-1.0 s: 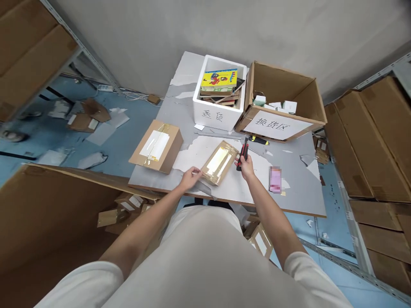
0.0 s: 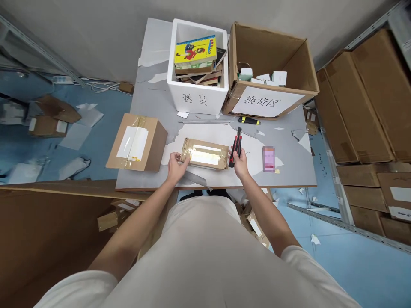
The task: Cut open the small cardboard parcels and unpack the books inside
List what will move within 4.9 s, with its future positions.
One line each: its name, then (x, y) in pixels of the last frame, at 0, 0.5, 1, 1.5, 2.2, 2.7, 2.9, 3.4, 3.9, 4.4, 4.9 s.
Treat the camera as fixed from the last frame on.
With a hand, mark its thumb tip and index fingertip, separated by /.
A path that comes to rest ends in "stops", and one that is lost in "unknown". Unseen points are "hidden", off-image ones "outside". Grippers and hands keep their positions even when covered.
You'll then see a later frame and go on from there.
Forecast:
red and black utility knife: (236, 148) (238, 166) (239, 168) (254, 170) (243, 160) (241, 169) stops
left hand: (188, 157)/(180, 151) (203, 165)/(201, 141) (204, 166)/(202, 143) (206, 165)/(200, 141) (199, 167)/(204, 156) (198, 169)/(203, 158) (198, 168)/(203, 159) (198, 170)/(203, 159) (191, 164)/(192, 142) (186, 159)/(193, 145) (202, 162)/(193, 150)
right hand: (236, 150)/(235, 146) (238, 170)/(241, 160) (240, 174)/(238, 164) (252, 175)/(253, 167) (241, 162)/(246, 153) (215, 151)/(211, 140) (213, 150)/(209, 138) (217, 130)/(220, 129) (215, 161)/(213, 149) (220, 165)/(217, 163) (226, 153)/(226, 149)

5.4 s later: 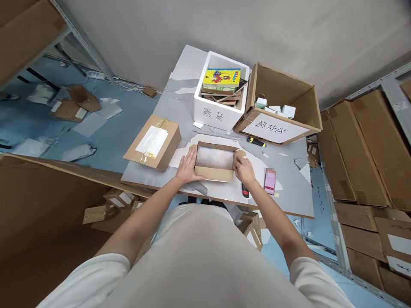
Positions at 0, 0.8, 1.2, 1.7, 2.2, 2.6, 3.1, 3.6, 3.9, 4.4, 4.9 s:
small taped cardboard parcel: (215, 161) (217, 157) (230, 155) hidden hidden hidden (218, 167) stops
paperback book with orange title: hidden hidden hidden (245, 154) (225, 166) (220, 171) (234, 176) (227, 178) (226, 183) (230, 186) (231, 174)
white foam wrapping sleeve: (215, 158) (213, 154) (243, 143) (243, 147) (225, 157) (220, 163) (188, 168) (181, 167) stops
left hand: (205, 178)/(197, 151) (208, 172)/(199, 146) (219, 154)/(203, 130) (231, 152)/(227, 149) (214, 167)/(216, 164) (209, 178)/(211, 171) (176, 176)/(169, 166) (211, 193)/(212, 182) (207, 193)/(211, 184) (210, 180)/(219, 179) (207, 182)/(211, 175)
right hand: (234, 166)/(231, 162) (232, 157)/(225, 154) (268, 142)/(263, 137) (275, 139)/(266, 131) (244, 190)/(238, 171) (228, 194)/(228, 183) (240, 193)/(242, 184) (246, 186)/(248, 175) (255, 173)/(251, 169) (249, 169)/(246, 161) (258, 166)/(252, 159)

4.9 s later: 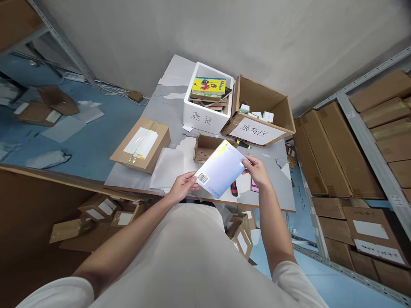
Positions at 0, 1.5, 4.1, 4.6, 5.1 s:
small taped cardboard parcel: (209, 149) hidden (235, 164) (286, 264) (270, 282)
paperback book with orange title: (220, 169) (218, 140) (209, 85) stops
white foam wrapping sleeve: (171, 169) (171, 169) hidden (281, 220) (276, 253)
left hand: (198, 177)/(201, 173) (193, 161)/(197, 162) unknown
right hand: (243, 161)/(238, 156) (238, 120)/(236, 122) (243, 188)/(247, 181) (274, 290)/(272, 288) outside

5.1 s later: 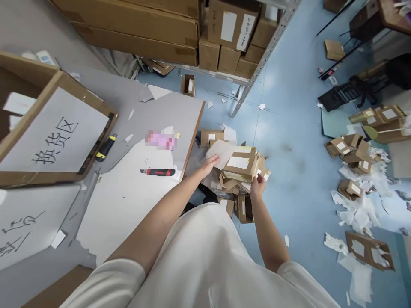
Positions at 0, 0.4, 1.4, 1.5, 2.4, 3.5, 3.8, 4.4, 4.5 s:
small taped cardboard parcel: (240, 163) (215, 161) hidden hidden hidden hidden hidden hidden hidden
taped cardboard parcel with large white label: (55, 291) (55, 291) outside outside (68, 260) (113, 226) (101, 238) (104, 235) (104, 234)
white foam wrapping sleeve: (220, 153) (189, 170) hidden hidden hidden hidden hidden hidden hidden
left hand: (220, 158)/(219, 155) (175, 175)/(172, 169) unknown
right hand: (254, 176)/(256, 174) (219, 155)/(222, 152) outside/(23, 302) outside (129, 217)/(131, 203) (152, 199)/(145, 192) (135, 200)/(145, 196) (128, 199)/(140, 196) (135, 193)/(141, 190)

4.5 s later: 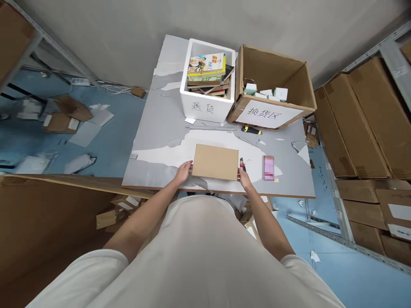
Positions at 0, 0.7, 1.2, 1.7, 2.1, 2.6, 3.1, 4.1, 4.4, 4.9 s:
taped cardboard parcel with large white label: (215, 162) (217, 163) (219, 160) (216, 163) (217, 163) (215, 163) (215, 162) (217, 152) stops
red and black utility knife: (243, 165) (243, 165) (243, 165) (243, 165) (243, 165) (243, 165) (243, 165) (243, 165) (247, 168) (233, 146)
left hand: (192, 165)/(193, 163) (196, 169)/(194, 167) (199, 156)/(195, 164) (196, 176)/(195, 165) (196, 171)/(195, 166) (196, 160)/(195, 161) (199, 178)/(196, 171) (205, 159)/(198, 150) (207, 160)/(202, 149) (212, 165)/(214, 158)
right hand: (237, 170)/(234, 169) (233, 175)/(232, 168) (235, 159)/(234, 165) (234, 181)/(236, 166) (235, 176)/(233, 169) (237, 163)/(233, 165) (230, 181)/(231, 169) (244, 154)/(238, 158) (240, 177)/(246, 169) (238, 158)/(231, 144)

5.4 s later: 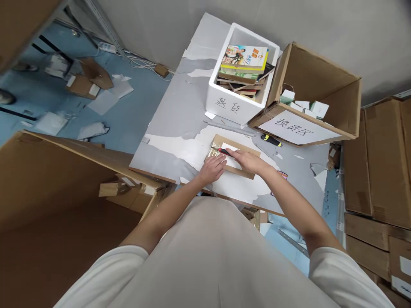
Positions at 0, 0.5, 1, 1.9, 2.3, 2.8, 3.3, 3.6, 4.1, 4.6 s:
red and black utility knife: (226, 152) (242, 159) (292, 181) (310, 188) (305, 184) (298, 186) (299, 193) (295, 174) (285, 151) (271, 195)
left hand: (223, 170)/(228, 164) (224, 170)/(227, 164) (224, 171)/(226, 164) (228, 176)/(233, 145) (230, 176)/(233, 146) (231, 174)/(233, 146) (233, 159)/(230, 140) (214, 143)/(212, 140) (217, 175)/(210, 174) (230, 135)/(231, 128)
right hand: (237, 161)/(225, 150) (252, 164)/(236, 155) (290, 186)/(269, 172) (270, 187)/(268, 175) (268, 185)/(267, 175) (266, 188)/(263, 176) (272, 194)/(267, 187) (264, 168)/(261, 165) (259, 143)/(257, 138) (250, 190)/(246, 187)

